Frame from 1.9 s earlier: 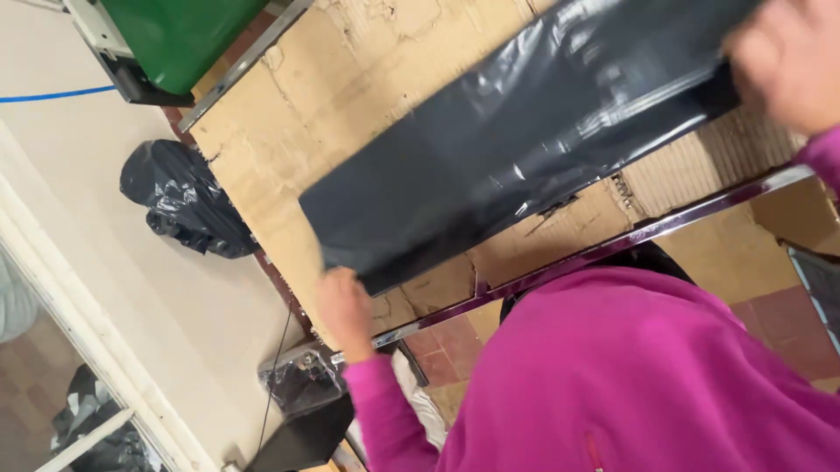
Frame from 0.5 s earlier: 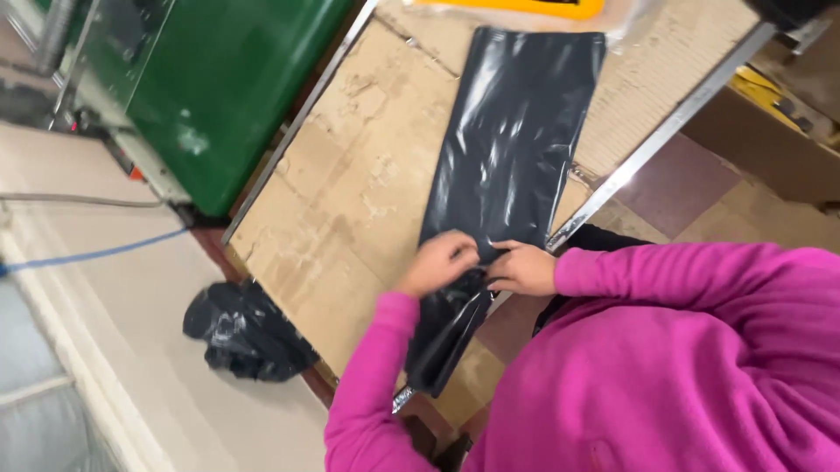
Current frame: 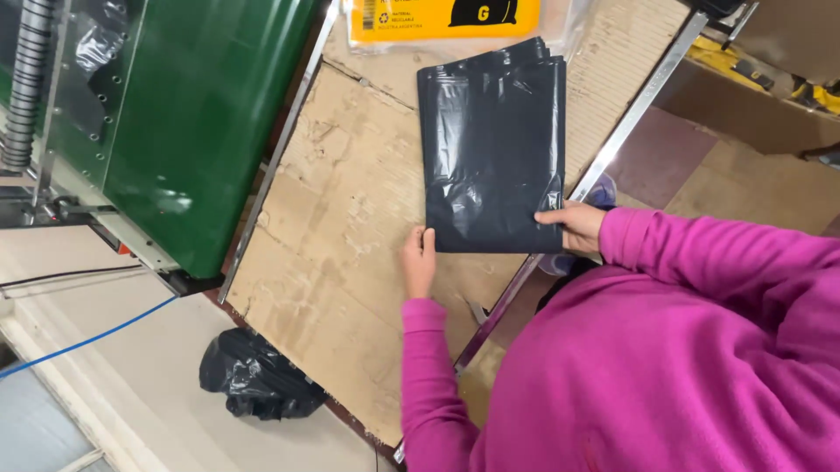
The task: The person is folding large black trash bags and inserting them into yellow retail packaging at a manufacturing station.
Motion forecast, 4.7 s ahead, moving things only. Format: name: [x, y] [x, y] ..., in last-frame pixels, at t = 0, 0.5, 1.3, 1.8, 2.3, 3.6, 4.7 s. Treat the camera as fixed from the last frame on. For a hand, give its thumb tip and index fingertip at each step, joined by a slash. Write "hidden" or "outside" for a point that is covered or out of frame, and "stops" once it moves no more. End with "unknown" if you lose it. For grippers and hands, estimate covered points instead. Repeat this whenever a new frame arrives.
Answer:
folded stack of black trash bags: [492, 155] [487, 166] [522, 186] [529, 204] [527, 194] [560, 234] [471, 272]
yellow printed retail sleeve: [444, 18] [444, 18] [453, 18] [452, 24] [439, 164] [404, 238] [397, 233]
left hand: [434, 229]/[434, 231] [429, 206]/[422, 215] [546, 29]/[531, 17] [525, 27]/[520, 32] [486, 246]/[478, 235] [440, 268]/[438, 269] [420, 322]/[423, 324]
right hand: [540, 208]/[525, 209] [525, 105]/[515, 83] [532, 165]/[522, 154] [551, 194]/[538, 183] [548, 163]/[533, 159] [609, 193]/[594, 184] [438, 195]/[442, 191]

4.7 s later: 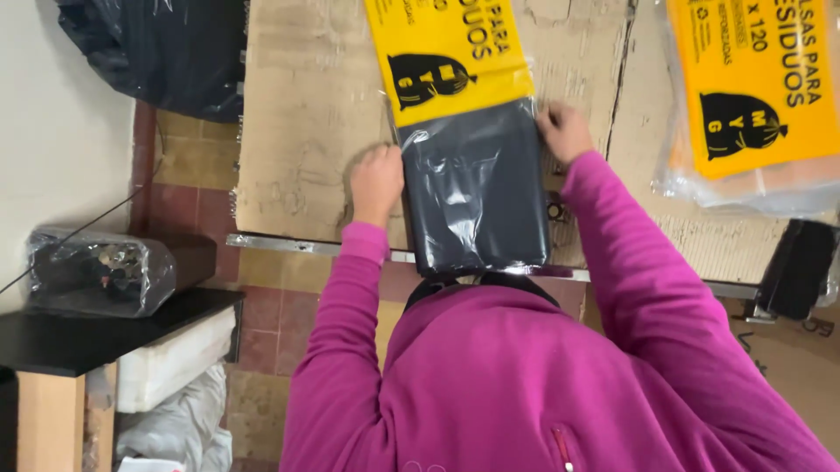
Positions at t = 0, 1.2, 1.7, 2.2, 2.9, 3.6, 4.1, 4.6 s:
folded stack of black trash bags: [472, 186] hidden outside hidden hidden hidden hidden hidden
yellow printed retail sleeve: [453, 79] [459, 125] [711, 462] outside outside outside outside hidden
left hand: [395, 156]/[394, 159] [440, 252]/[431, 254] unknown
right hand: [540, 113]/[543, 115] [472, 203]/[446, 216] outside outside outside outside outside outside

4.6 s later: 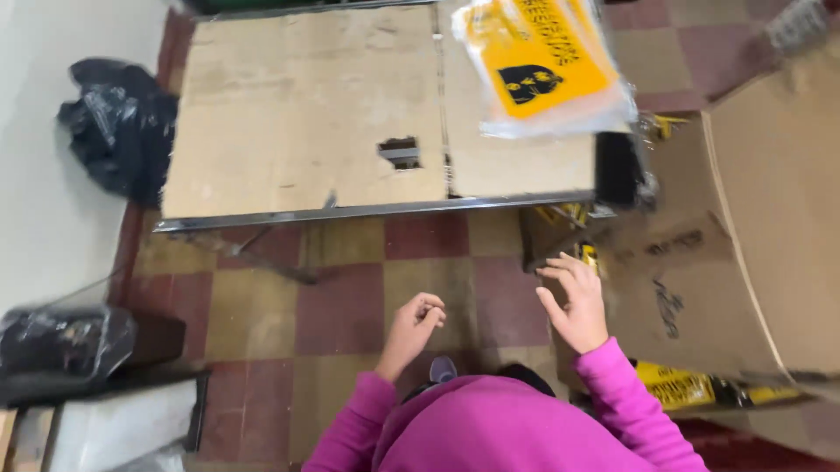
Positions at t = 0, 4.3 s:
left hand: [439, 310]/[443, 307] outside
right hand: [541, 289]/[543, 271] [279, 106]/[294, 100]

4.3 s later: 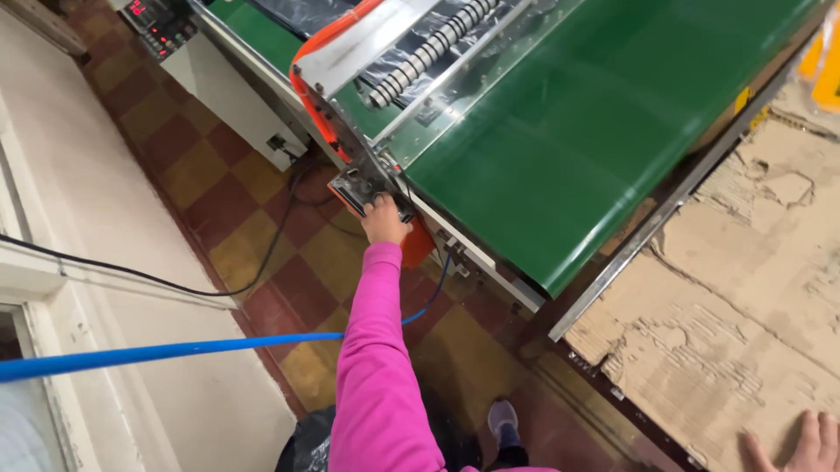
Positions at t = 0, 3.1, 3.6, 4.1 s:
left hand: [410, 228]/[386, 195] [397, 192]/[381, 168] [623, 453]/[630, 438] outside

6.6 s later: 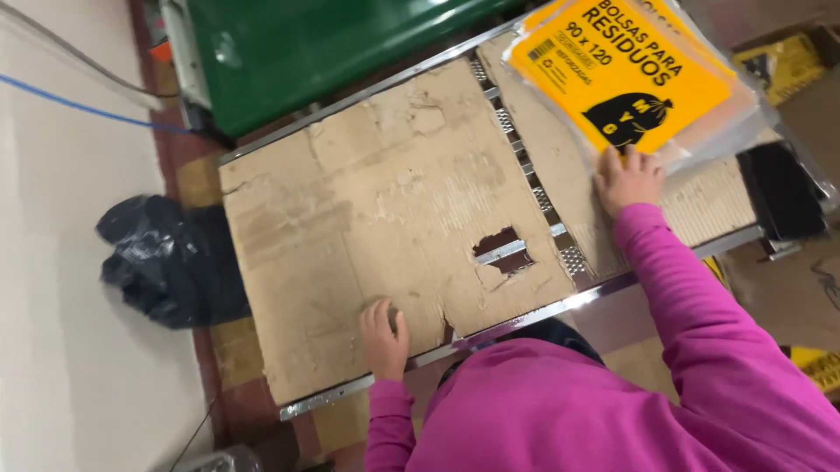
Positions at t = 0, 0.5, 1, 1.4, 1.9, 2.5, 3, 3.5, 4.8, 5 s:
left hand: [400, 312]/[389, 299] [399, 312]/[391, 304] [412, 245]/[412, 238] [417, 225]/[416, 223] [438, 196]/[433, 199] [438, 199]/[431, 200] [450, 216]/[443, 218] [454, 211]/[448, 214] [372, 117]/[386, 113] [354, 113]/[374, 103]
right hand: [596, 176]/[613, 144] [580, 174]/[596, 140] [579, 147]/[588, 126] [599, 141]/[602, 130] [609, 132]/[614, 134] [618, 145]/[623, 139] [742, 214]/[820, 185] [738, 210]/outside [578, 203]/[588, 173] [577, 198]/[586, 169]

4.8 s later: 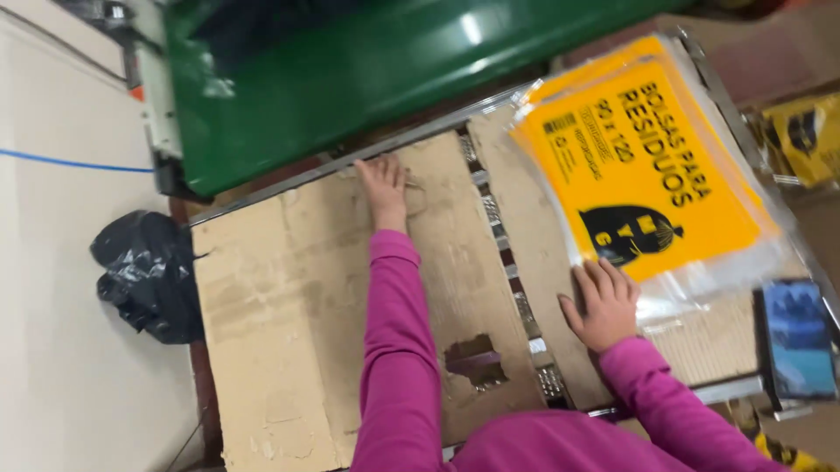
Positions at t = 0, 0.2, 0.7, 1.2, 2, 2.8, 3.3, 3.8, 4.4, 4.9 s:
stack of large black trash bags: [295, 24] [295, 24] [351, 171] outside [411, 284] [415, 413] [423, 351] [424, 257] [364, 310] [392, 332]
left hand: [355, 166]/[374, 156] [334, 163]/[361, 145] [346, 252]/[350, 235] [241, 450]/[245, 414] [277, 348]/[265, 354] [370, 423]/[352, 408] [411, 358]/[388, 326] [370, 245]/[359, 230] [197, 272]/[251, 255] [253, 270]/[249, 262]
right hand: [562, 298]/[577, 267] [562, 291]/[575, 262] [564, 266]/[582, 238] [592, 385]/[587, 365] [586, 282]/[596, 281] [563, 383]/[569, 359] [456, 340]/[451, 309] [505, 107]/[529, 100] [577, 223]/[567, 203] [532, 174]/[536, 162]

